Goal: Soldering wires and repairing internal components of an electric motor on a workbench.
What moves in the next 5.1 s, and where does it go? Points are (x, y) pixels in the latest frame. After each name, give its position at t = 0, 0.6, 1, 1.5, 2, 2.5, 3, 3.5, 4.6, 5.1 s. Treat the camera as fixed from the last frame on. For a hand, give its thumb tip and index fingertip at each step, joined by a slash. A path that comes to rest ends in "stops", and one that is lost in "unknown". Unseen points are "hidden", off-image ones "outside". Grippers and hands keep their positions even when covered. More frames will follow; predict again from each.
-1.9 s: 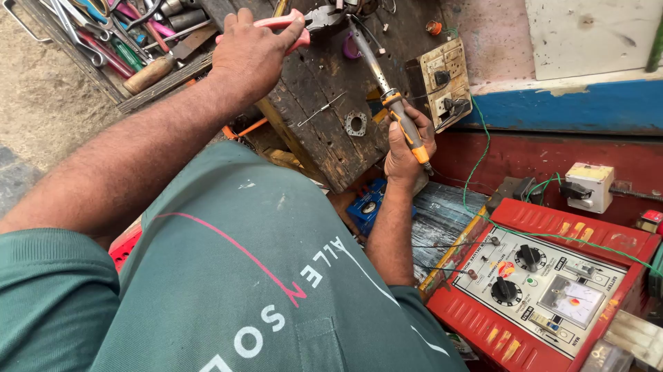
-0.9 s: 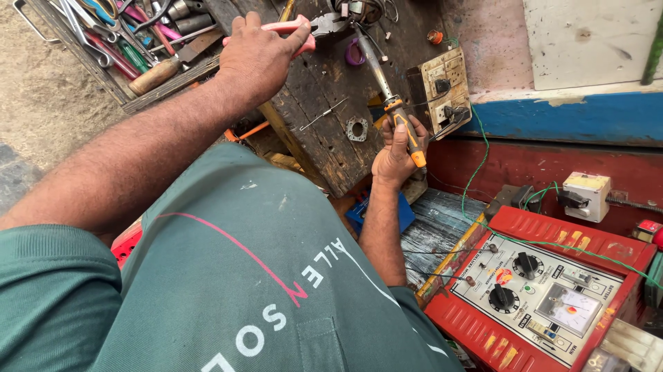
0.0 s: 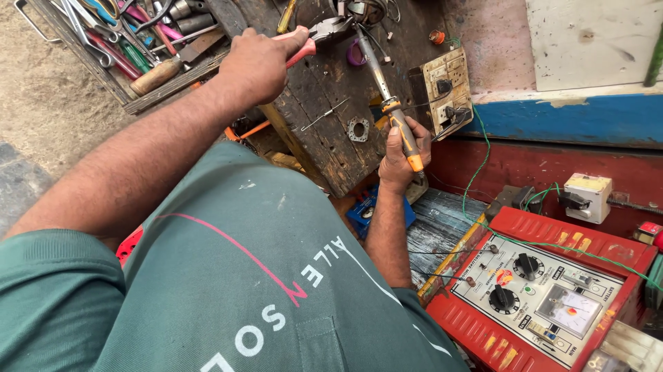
orange and grey soldering iron: (392, 106) (384, 108) (388, 106) (394, 100) (414, 149) (369, 133) (364, 131) (362, 131) (371, 135) (391, 121)
left hand: (278, 67)/(304, 29) (280, 59)/(308, 27) (275, 62)/(307, 27) (269, 63)/(305, 27) (268, 56)/(305, 22) (269, 60)/(305, 31) stops
right hand: (396, 129)/(405, 121) (384, 133)/(397, 123) (391, 130)/(401, 121) (399, 121)/(410, 113) (423, 167)/(430, 160) (381, 146)/(382, 141) (378, 144)/(377, 140) (370, 145)/(375, 140) (382, 151)/(385, 145) (404, 142)/(406, 133)

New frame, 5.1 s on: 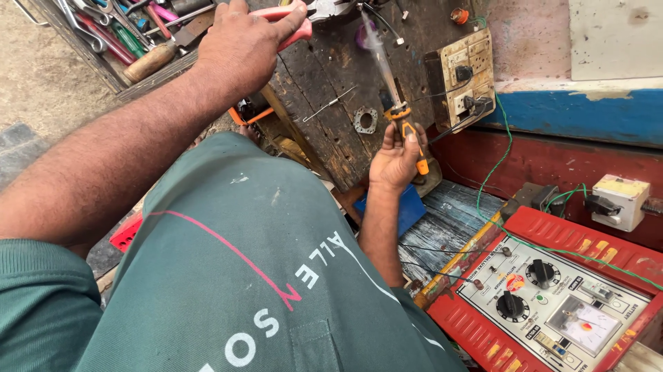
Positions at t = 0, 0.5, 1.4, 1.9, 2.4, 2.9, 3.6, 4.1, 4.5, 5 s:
pink-handled pliers: (304, 14) (304, 14) (307, 18) (316, 7) (310, 16) (311, 14) (307, 14) stops
orange and grey soldering iron: (400, 112) (394, 105) (398, 110) (398, 109) (393, 108) (392, 106) (388, 99) (394, 109) (391, 110) (400, 100)
left hand: (265, 45)/(303, 6) (263, 49)/(303, 6) (269, 24)/(307, 6) (268, 27)/outside (268, 47)/(310, 10) (264, 45)/(313, 8) (263, 51)/(309, 12) (261, 50)/(306, 11) (264, 53)/(308, 12) (266, 54)/(306, 12)
right hand: (413, 136)/(417, 125) (403, 130)/(410, 119) (407, 134)/(413, 124) (403, 135)/(409, 131) (394, 136)/(403, 132) (393, 136)/(404, 131) (390, 132)/(400, 125) (400, 138)/(409, 131) (398, 136)/(402, 129) (409, 126)/(413, 128)

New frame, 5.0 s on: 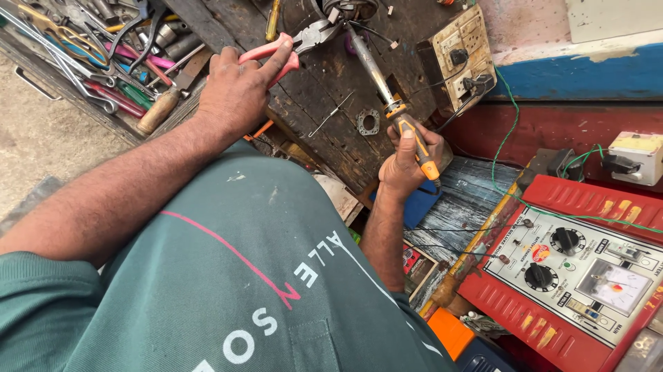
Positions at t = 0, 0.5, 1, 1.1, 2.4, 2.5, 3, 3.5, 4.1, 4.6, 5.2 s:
pink-handled pliers: (291, 45) (292, 46) (291, 42) (291, 40) (294, 41) (295, 40) (304, 44) (298, 49) (296, 48) (312, 51) (300, 45)
orange and grey soldering iron: (396, 110) (392, 109) (420, 149) (418, 153) (408, 152) stops
left hand: (261, 89)/(291, 42) (260, 87)/(291, 42) (253, 84)/(287, 37) (253, 85)/(286, 36) (259, 90)/(291, 37) (256, 84)/(291, 36) (268, 86)/(303, 40) (267, 80)/(297, 40) (263, 80)/(293, 37) (274, 88)/(311, 43) (265, 87)/(299, 39)
right hand: (410, 130)/(415, 130) (404, 132)/(409, 129) (436, 171)/(427, 161) (431, 174)/(422, 165) (416, 180)/(406, 188) (436, 190)/(427, 197) (462, 201)/(453, 203) (434, 201)/(430, 198) (495, 221)/(494, 208) (567, 256)/(572, 228) (384, 175)/(362, 170)

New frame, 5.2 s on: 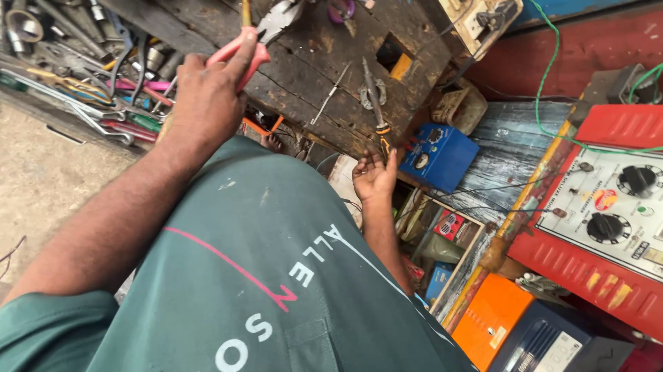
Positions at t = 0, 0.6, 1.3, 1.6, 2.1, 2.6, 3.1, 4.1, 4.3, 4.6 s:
pink-handled pliers: (257, 39) (252, 39) (259, 52) (256, 49) (254, 49) (253, 50) stops
orange and grey soldering iron: (382, 129) (378, 130) (374, 143) (320, 116) (299, 111) (251, 118) (242, 118) (226, 122) stops
left hand: (236, 92)/(252, 34) (236, 96)/(249, 34) (246, 106)/(254, 41) (247, 107)/(252, 46) (245, 108)/(251, 51) (243, 111)/(249, 53) stops
right hand: (396, 149)/(372, 149) (405, 150)/(375, 148) (433, 159)/(415, 142) (424, 130)/(412, 112) (420, 120)/(410, 102) (397, 116)/(408, 104) stops

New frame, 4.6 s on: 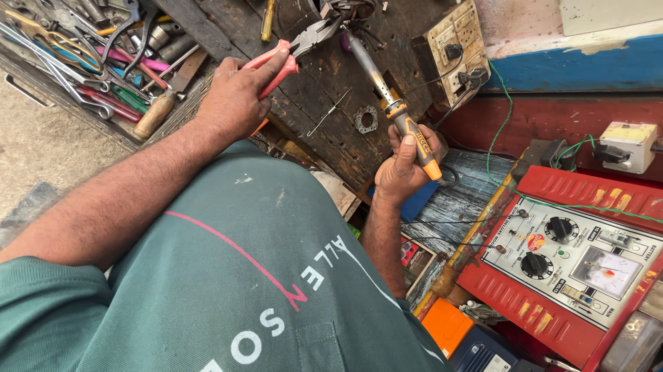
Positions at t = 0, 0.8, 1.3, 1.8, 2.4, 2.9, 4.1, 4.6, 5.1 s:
right hand: (411, 139)/(420, 129) (412, 139)/(420, 130) (407, 139)/(418, 130) (396, 143)/(411, 132) stops

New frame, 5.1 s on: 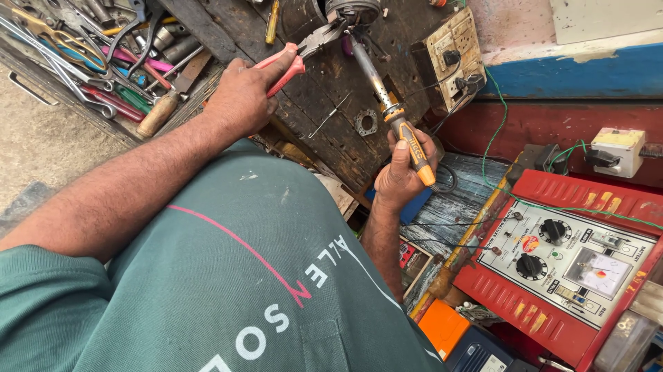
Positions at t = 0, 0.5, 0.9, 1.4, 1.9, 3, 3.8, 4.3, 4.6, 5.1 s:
pink-handled pliers: (296, 53) (295, 53) (295, 53) (295, 49) (294, 48) (294, 45) (293, 45) (289, 43) (288, 46) (253, 88)
left hand: (273, 103)/(294, 50) (271, 102)/(292, 52) (268, 102)/(292, 50) (263, 95)/(293, 49) (261, 88)/(293, 45) (261, 88)/(290, 44) (260, 83)/(292, 40) (256, 83)/(290, 39) (259, 97)/(286, 43) (227, 122)/(251, 95)
right hand: (403, 143)/(413, 133) (404, 143)/(414, 133) (403, 142)/(413, 134) (403, 142)/(415, 134) (403, 137)/(414, 129) (402, 136)/(410, 127) (395, 132)/(410, 120) stops

